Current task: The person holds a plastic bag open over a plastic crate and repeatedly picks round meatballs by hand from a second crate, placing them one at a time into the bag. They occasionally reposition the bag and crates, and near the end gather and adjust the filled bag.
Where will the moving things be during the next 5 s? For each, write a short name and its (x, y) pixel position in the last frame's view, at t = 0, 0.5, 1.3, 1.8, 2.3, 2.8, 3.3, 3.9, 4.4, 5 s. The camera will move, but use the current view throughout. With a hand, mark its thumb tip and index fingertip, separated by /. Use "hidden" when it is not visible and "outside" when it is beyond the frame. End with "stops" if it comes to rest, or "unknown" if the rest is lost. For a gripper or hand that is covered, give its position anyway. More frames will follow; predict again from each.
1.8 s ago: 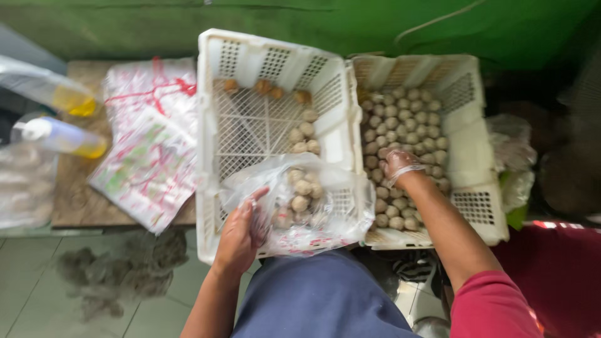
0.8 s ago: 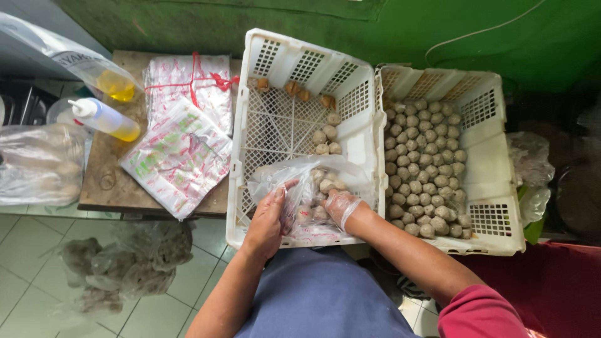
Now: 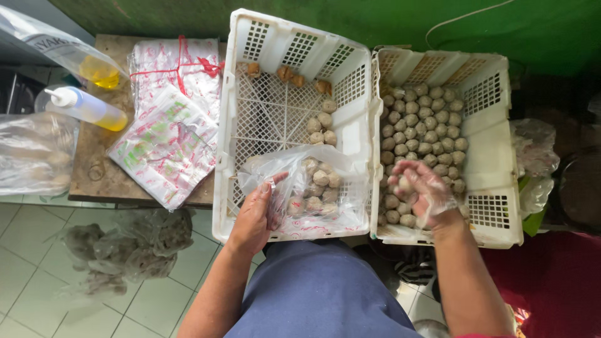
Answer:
clear plastic bag: (305, 192) (310, 188) (305, 191) (319, 191) (309, 193) (318, 194) (313, 190) (319, 194) stops
left hand: (268, 183)/(288, 177) (267, 184)/(287, 175) (274, 186)/(295, 179) (274, 187)/(293, 178) (260, 202)/(273, 195) (273, 192)/(291, 181) (281, 195)/(300, 184) (275, 192)/(293, 181) stops
right hand: (405, 172)/(398, 165) (324, 195)/(312, 188) (340, 187)/(334, 188) (430, 169)/(430, 164) (342, 206)/(336, 186) (416, 156)/(418, 156) (332, 229)/(323, 212) (422, 171)/(413, 158) (335, 232)/(330, 213) (426, 164)/(428, 159)

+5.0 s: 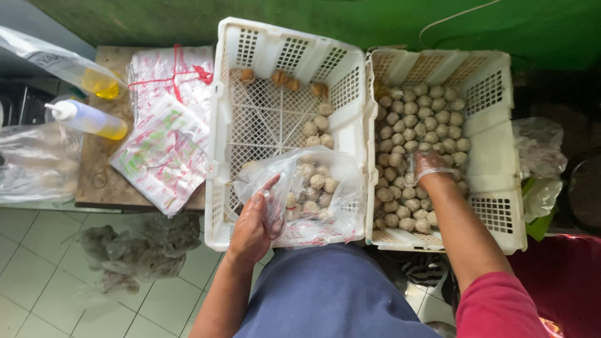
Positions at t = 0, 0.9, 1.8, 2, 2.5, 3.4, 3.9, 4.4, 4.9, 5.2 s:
right hand: (416, 162)/(418, 157) (425, 180)/(423, 171) (434, 172)/(425, 167) (420, 159)/(418, 167) (364, 168)/(361, 170) (342, 187)/(332, 176) (414, 153)/(416, 157) (316, 211)/(309, 192) (408, 143)/(402, 139) (402, 151)/(401, 152)

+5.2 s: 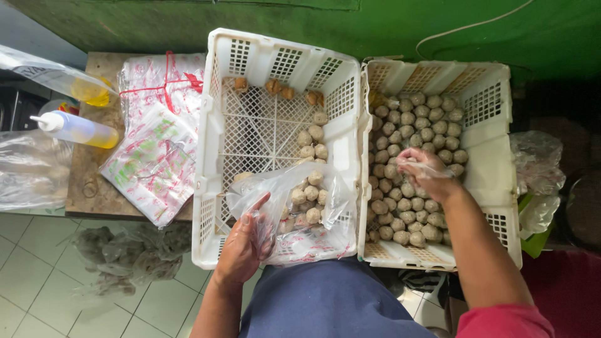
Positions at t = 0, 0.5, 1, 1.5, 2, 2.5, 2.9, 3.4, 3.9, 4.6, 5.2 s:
round meatball: hidden hidden hidden hidden hidden (326, 227) (304, 229) stops
left hand: (246, 213)/(269, 197) (243, 214)/(265, 199) (246, 213)/(268, 196) (244, 211)/(268, 194) (239, 215)/(262, 198) (238, 216)/(260, 200) (235, 217)/(256, 201) (239, 214)/(261, 198) stops
right hand: (398, 161)/(397, 162) (370, 150)/(368, 150) (396, 145)/(397, 142) (320, 230)/(308, 209) (378, 148)/(372, 141) (327, 245)/(319, 226) (403, 135)/(400, 130) (389, 157)/(389, 159) (376, 125)/(377, 122) (392, 164)/(390, 172) (411, 146)/(405, 133)

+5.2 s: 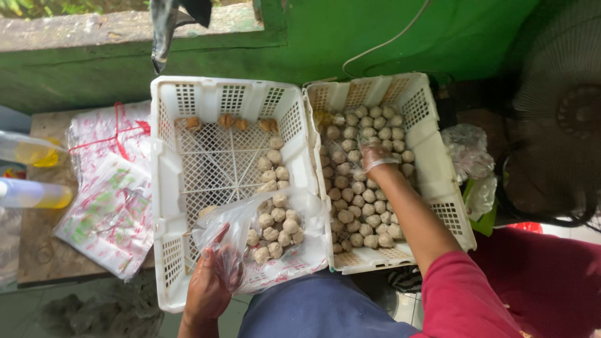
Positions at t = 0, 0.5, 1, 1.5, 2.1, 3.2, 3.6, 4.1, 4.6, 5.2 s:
left hand: (206, 248)/(227, 227) (209, 251)/(228, 233) (210, 247)/(229, 227) (208, 250)/(228, 231) (206, 249)/(227, 226) (208, 250)/(230, 229) (209, 246)/(232, 225) (209, 248)/(232, 226) (201, 252)/(223, 229) (194, 256)/(217, 233)
right hand: (364, 154)/(357, 144) (322, 224)/(312, 209) (355, 160)/(348, 152) (283, 257)/(276, 239) (327, 204)/(326, 198) (384, 197)/(378, 189) (292, 254)/(287, 238) (355, 221)/(343, 211) (390, 167)/(388, 160) (340, 221)/(332, 214)

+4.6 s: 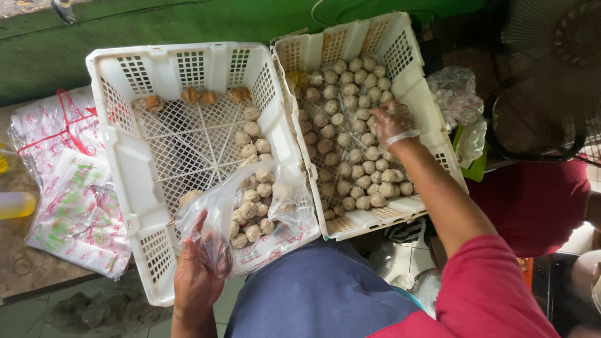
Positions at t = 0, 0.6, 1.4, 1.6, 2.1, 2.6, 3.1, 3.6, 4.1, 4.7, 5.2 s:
left hand: (184, 239)/(205, 212) (177, 245)/(199, 216) (184, 239)/(207, 212) (185, 237)/(207, 210) (189, 236)/(210, 209) (186, 241)/(204, 215) (181, 243)/(203, 217) (173, 248)/(194, 220) (177, 246)/(198, 217) (167, 254)/(187, 225) (165, 255)/(186, 225)
right hand: (375, 123)/(372, 116) (329, 186)/(320, 180) (346, 170)/(342, 157) (335, 156)/(336, 152) (283, 238)/(268, 221) (326, 111)/(319, 103) (288, 233)/(276, 221) (342, 95)/(342, 88) (299, 187)/(286, 184) (299, 111)/(287, 99) (337, 124)/(320, 112)

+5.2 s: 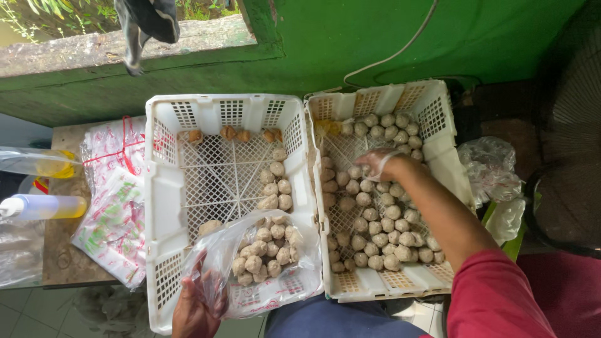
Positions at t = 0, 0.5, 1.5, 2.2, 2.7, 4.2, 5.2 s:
left hand: (179, 280)/(205, 252) (187, 270)/(210, 242) (197, 267)/(222, 241) (191, 269)/(214, 240) (189, 270)/(214, 242) (189, 274)/(213, 247) (190, 275)/(214, 247)
right hand: (367, 172)/(352, 157) (323, 169)/(324, 160) (370, 195)/(368, 186) (336, 174)/(331, 166) (327, 148)/(329, 148) (288, 256)/(270, 233) (288, 212)/(277, 202)

